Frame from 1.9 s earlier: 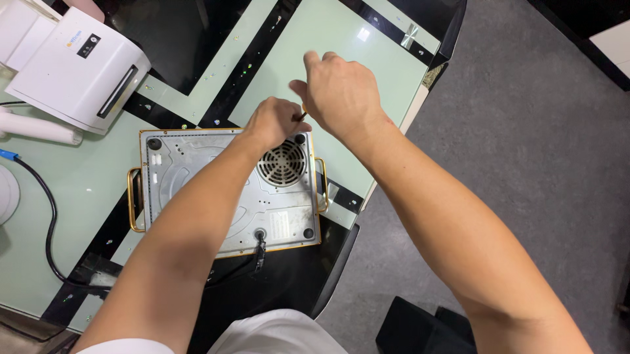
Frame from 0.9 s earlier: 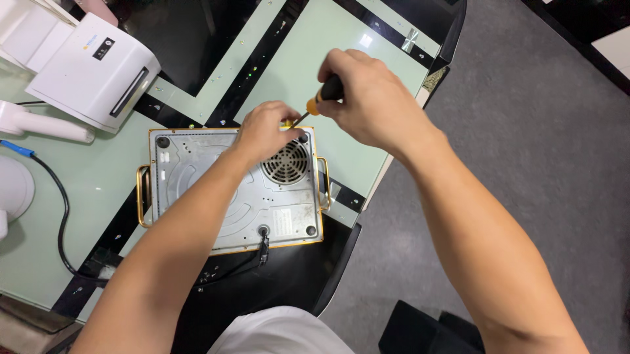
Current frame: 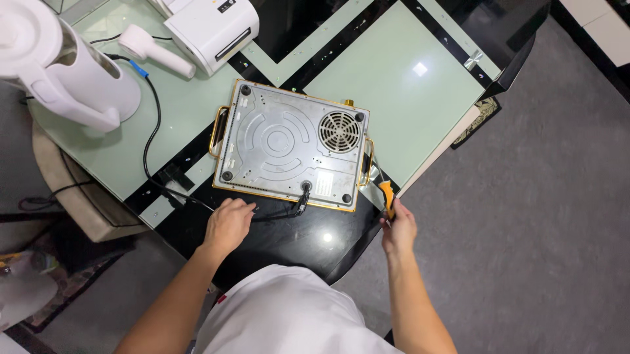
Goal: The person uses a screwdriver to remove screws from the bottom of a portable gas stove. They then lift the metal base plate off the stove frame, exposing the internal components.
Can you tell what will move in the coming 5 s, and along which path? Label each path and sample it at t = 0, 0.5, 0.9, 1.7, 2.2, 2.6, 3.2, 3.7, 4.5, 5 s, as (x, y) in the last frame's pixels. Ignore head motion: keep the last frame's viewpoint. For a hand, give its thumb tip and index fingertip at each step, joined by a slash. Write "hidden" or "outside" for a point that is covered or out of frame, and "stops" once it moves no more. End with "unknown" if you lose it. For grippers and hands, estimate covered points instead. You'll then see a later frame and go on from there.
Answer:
orange and black screwdriver: (384, 185) (385, 172) (379, 170) stops
silver metal base plate with fan vent: (292, 146) (292, 146) (296, 143) (295, 141) (297, 142) (297, 142) (300, 137) (300, 136) (301, 127) (303, 118)
left hand: (251, 214)/(254, 206) (245, 209)/(245, 201) (242, 187)/(219, 169) (234, 175)/(223, 168) (235, 171)/(221, 155) (232, 173)/(222, 157) (235, 179)/(220, 154) (234, 182)/(218, 155) (234, 161)/(218, 135) (241, 127)/(221, 110)
right hand: (398, 200)/(395, 203) (371, 184)/(381, 193) (351, 194)/(359, 190) (349, 192)/(355, 186) (347, 194)/(353, 187) (348, 196)/(354, 187) (348, 198)/(355, 186) (348, 199)/(356, 187) (359, 188)/(362, 181) (374, 170)/(372, 172)

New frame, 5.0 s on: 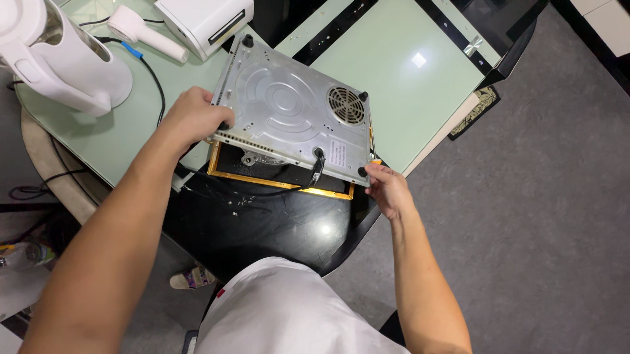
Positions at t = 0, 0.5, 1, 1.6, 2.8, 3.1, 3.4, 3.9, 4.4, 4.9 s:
silver metal base plate with fan vent: (295, 111) (296, 118) (300, 116) (318, 117) (299, 127) (298, 128) (298, 135) stops
left hand: (230, 120)/(209, 103) (233, 130)/(215, 113) (242, 122)/(231, 108) (266, 133)/(261, 117) (242, 132)/(246, 127) (231, 119)/(245, 121) (226, 121)/(251, 125) (230, 117)/(254, 126) (238, 129)/(249, 134) (236, 129)/(250, 130)
right hand: (368, 166)/(366, 168) (368, 167)/(368, 168) (367, 171)/(367, 172) (375, 178)/(377, 173) (364, 154)/(369, 153) (367, 157)/(371, 156) (365, 154)/(364, 159) (368, 159)/(367, 163) stops

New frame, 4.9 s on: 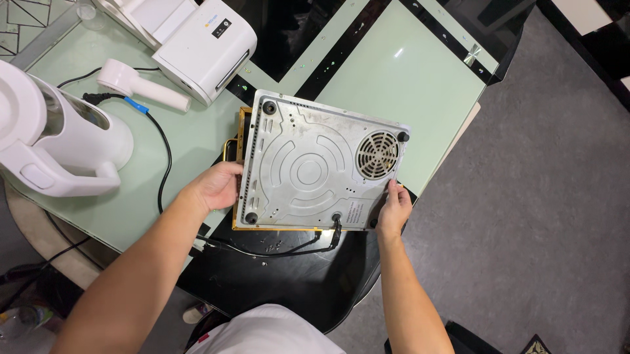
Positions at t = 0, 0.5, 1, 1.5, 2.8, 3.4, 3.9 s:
silver metal base plate with fan vent: (320, 164) (321, 163) (319, 162) (320, 169) (308, 189) (298, 207) (269, 202)
gold stove frame with handles: (306, 172) (306, 172) (306, 172) (307, 175) (309, 173) (309, 183) (294, 188)
left hand: (252, 170)/(266, 167) (259, 166)/(262, 156) (255, 163)/(259, 152) (252, 175)/(256, 164) (244, 184)/(249, 170) (230, 202)/(238, 185) (191, 185)/(198, 184)
right hand: (394, 183)/(389, 188) (391, 183)/(389, 188) (387, 192)/(389, 188) (384, 204)/(390, 189) (376, 227)/(379, 213) (371, 239)/(374, 224) (357, 241)/(362, 222)

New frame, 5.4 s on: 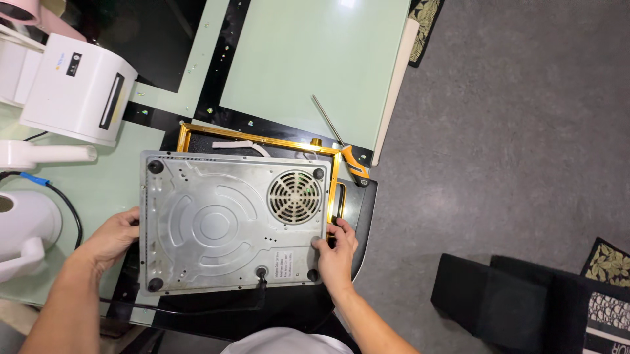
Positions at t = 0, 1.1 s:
right hand: (316, 242)/(322, 230) (323, 222)/(320, 223)

